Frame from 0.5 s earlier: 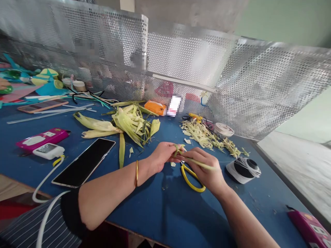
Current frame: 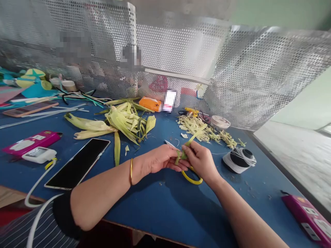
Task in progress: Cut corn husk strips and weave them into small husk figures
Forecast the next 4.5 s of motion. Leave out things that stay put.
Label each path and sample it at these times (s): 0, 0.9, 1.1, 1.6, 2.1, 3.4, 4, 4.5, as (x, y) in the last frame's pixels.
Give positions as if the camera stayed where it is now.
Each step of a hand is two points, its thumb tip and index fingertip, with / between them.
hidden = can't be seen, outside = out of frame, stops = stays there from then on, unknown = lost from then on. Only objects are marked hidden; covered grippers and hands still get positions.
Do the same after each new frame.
partly woven green corn husk figure: (182, 154) (187, 150) (186, 150) (180, 145) (177, 144) (181, 149) (183, 156) (176, 145)
left hand: (189, 155)/(189, 160) (188, 156)/(192, 156) (192, 157)/(189, 159) (186, 145)/(183, 149) (180, 144)/(179, 147) (183, 152)/(182, 153) (184, 159)/(184, 163) (179, 142)/(177, 145)
right hand: (183, 146)/(188, 155) (188, 142)/(194, 153) (187, 143)/(192, 153) (181, 149)/(188, 156) (184, 147)/(184, 149) (184, 147)/(186, 155) (182, 147)/(184, 154) (194, 148)/(184, 146)

